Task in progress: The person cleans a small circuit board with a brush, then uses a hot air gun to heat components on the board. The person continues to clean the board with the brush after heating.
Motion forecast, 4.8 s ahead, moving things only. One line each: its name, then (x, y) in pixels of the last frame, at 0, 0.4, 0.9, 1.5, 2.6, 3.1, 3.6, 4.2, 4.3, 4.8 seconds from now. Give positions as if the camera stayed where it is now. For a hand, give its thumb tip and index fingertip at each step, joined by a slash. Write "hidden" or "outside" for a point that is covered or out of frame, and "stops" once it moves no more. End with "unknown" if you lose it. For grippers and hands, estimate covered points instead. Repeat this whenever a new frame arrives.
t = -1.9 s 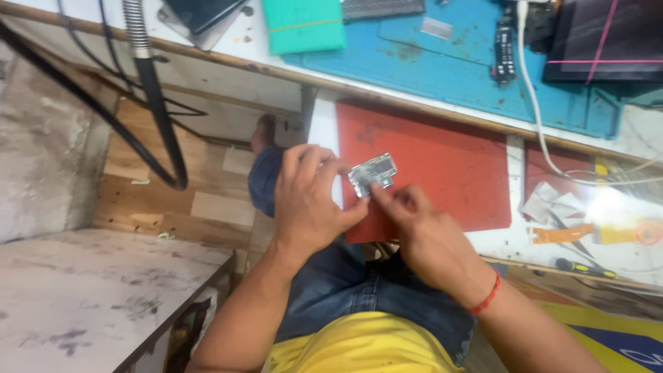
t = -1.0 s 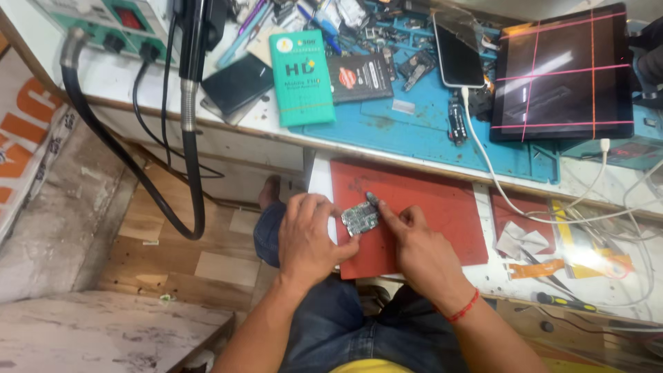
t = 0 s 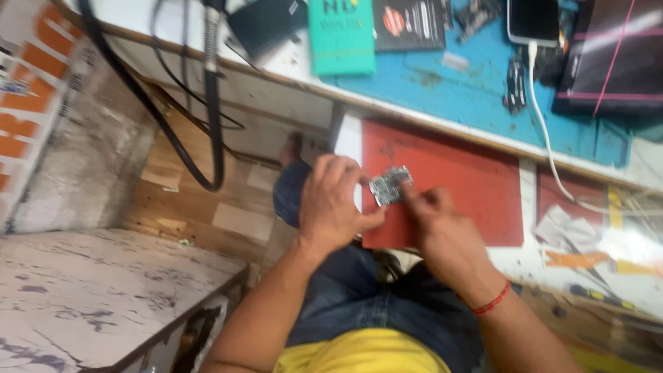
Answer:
purple and blue toothbrush: (400, 180) (407, 168) (399, 177) (407, 166) (388, 180) (404, 163) (387, 176) (387, 189) (386, 172) (391, 189)
right hand: (429, 226)/(406, 183) (430, 211)/(410, 169) (427, 218)/(406, 184) (431, 210)/(411, 171) (419, 216)/(394, 185) (433, 207)/(412, 171) (427, 219)/(399, 183) (421, 228)/(393, 188) (417, 225)/(398, 179) (429, 225)/(403, 184)

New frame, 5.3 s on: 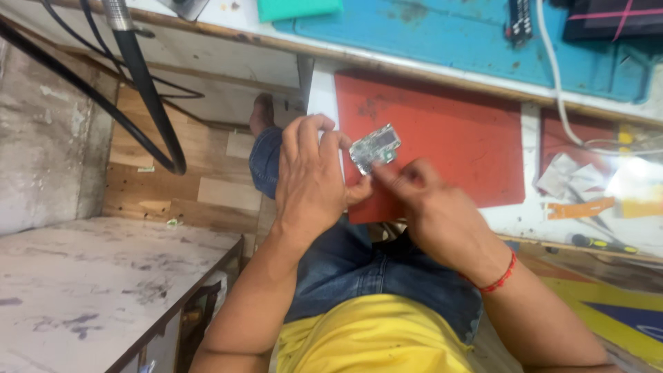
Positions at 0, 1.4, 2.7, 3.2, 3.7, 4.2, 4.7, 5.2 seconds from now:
small green circuit board: (375, 148) (383, 151) (372, 149) (370, 137) (372, 143) (366, 157) (373, 138) (374, 135)
purple and blue toothbrush: (367, 164) hidden (370, 164) (385, 116) (388, 120) (375, 154) (364, 156) (370, 148)
right hand: (416, 200)/(379, 161) (422, 203)/(390, 158) (404, 191)/(368, 152) (420, 183)/(389, 145) (420, 173)/(388, 132) (410, 184)/(386, 145) (420, 179)/(388, 142) (415, 184)/(385, 144)

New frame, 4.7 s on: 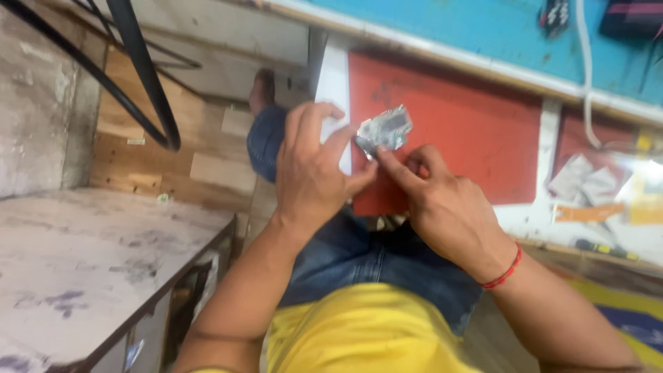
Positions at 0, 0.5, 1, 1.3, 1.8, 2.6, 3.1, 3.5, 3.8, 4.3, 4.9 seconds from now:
small green circuit board: (383, 130) (385, 126) (382, 134) (383, 141) (381, 127) (379, 137) (376, 136) (382, 137) (389, 145) stops
purple and blue toothbrush: (370, 149) (377, 141) (396, 141) (401, 147) (378, 136) (400, 109) (393, 113) (385, 136) (471, 129) (501, 131) (552, 134)
black hot air gun: outside outside outside outside outside outside outside outside outside outside (330, 240)
left hand: (365, 162)/(353, 126) (368, 159)/(354, 128) (367, 160)/(355, 130) (370, 162)/(359, 130) (364, 156)/(351, 127) (364, 162)/(354, 130) (360, 161)/(353, 127) (361, 167)/(350, 136) (273, 74)/(212, 17) outside (366, 227)/(352, 165)
right hand: (430, 178)/(398, 135) (424, 183)/(394, 137) (428, 171)/(402, 124) (425, 168)/(398, 118) (423, 181)/(395, 139) (429, 171)/(396, 125) (426, 177)/(395, 129) (428, 179)/(394, 137) (482, 147)/(475, 108) (476, 156)/(515, 103) (364, 211)/(369, 160)

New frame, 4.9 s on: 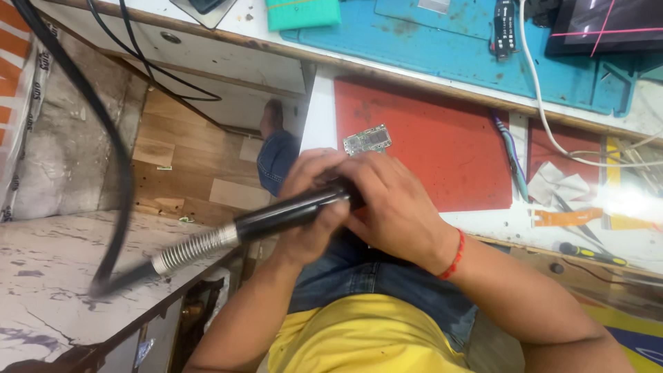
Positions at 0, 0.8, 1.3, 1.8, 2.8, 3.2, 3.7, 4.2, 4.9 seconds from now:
small green circuit board: (368, 142) (395, 153) (394, 151) (396, 151) (392, 157) (392, 159) (396, 151) (386, 161) (386, 156)
black hot air gun: (298, 209) (306, 171) (330, 185) (329, 181) (318, 184) (318, 186) (319, 190) (324, 198) (317, 191)
left hand: (338, 211)/(331, 163) (347, 163)/(344, 146) (364, 182)/(357, 158) (367, 175)/(355, 153) (364, 183)/(354, 159) (358, 177)/(348, 156) (360, 186)/(351, 164) (363, 188)/(354, 166) (356, 178)/(344, 157)
right hand: (344, 205)/(346, 159) (421, 173)/(406, 132) (421, 163)/(406, 133) (422, 163)/(408, 131) (420, 164)/(407, 137) (420, 165)/(408, 139) (423, 160)/(415, 137) (415, 168)/(407, 143) (414, 163)/(408, 138)

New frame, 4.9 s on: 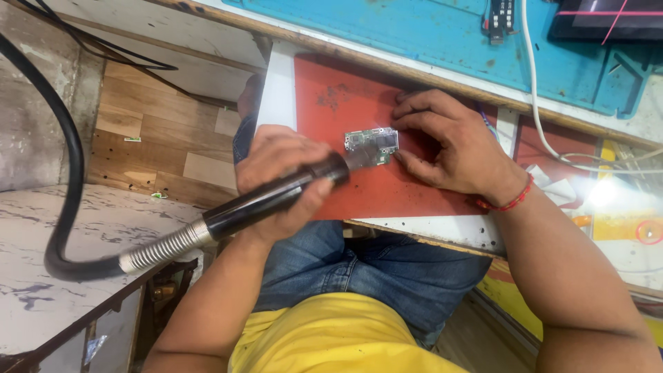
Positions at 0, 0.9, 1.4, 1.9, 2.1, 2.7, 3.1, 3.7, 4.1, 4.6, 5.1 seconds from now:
small green circuit board: (371, 146) (389, 141) (380, 151) (372, 143) (371, 142) (370, 144) (371, 144) (373, 142) (376, 146) (384, 144) (386, 141)
black hot air gun: (278, 195) (279, 191) (276, 184) (269, 185) (273, 194) (274, 190) (281, 197) (286, 198) (288, 203) (275, 196) (259, 191)
left hand: (329, 176)/(318, 149) (330, 174)/(320, 149) (333, 181)/(324, 155) (329, 178)/(323, 155) (330, 183)/(322, 159) (331, 169)/(321, 146) (332, 181)/(323, 156) (337, 179)/(326, 152) (339, 190)/(331, 161) (321, 172)/(312, 150) (314, 169)/(306, 149)

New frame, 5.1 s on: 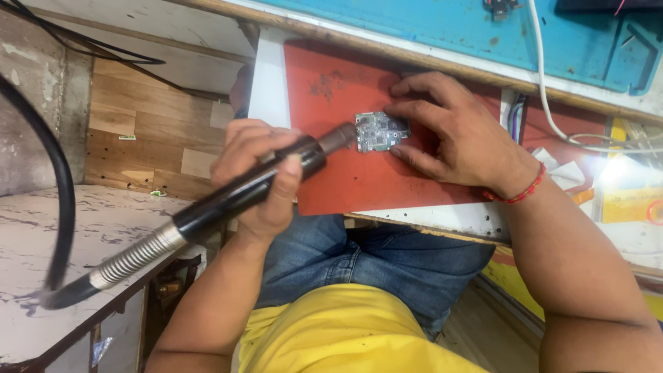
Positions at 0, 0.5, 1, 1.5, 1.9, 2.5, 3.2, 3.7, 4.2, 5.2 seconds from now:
small green circuit board: (381, 131) (380, 132) (377, 131) (376, 133) (371, 130) (368, 131) (365, 129) (367, 132) (366, 127) (371, 131)
black hot air gun: (251, 189) (249, 190) (262, 197) (268, 190) (269, 185) (272, 181) (274, 191) (274, 183) (286, 186) (278, 198)
left hand: (307, 164)/(298, 142) (303, 161)/(293, 140) (318, 180)/(310, 155) (319, 169)/(310, 141) (326, 173)/(315, 143) (336, 177)/(323, 146) (325, 169)/(315, 141) (327, 169)/(314, 142) (340, 178)/(325, 146) (326, 184)/(315, 153)
right hand: (402, 153)/(390, 109) (401, 154)/(388, 112) (401, 155)/(386, 112) (400, 151)/(388, 105) (402, 141)/(390, 107) stops

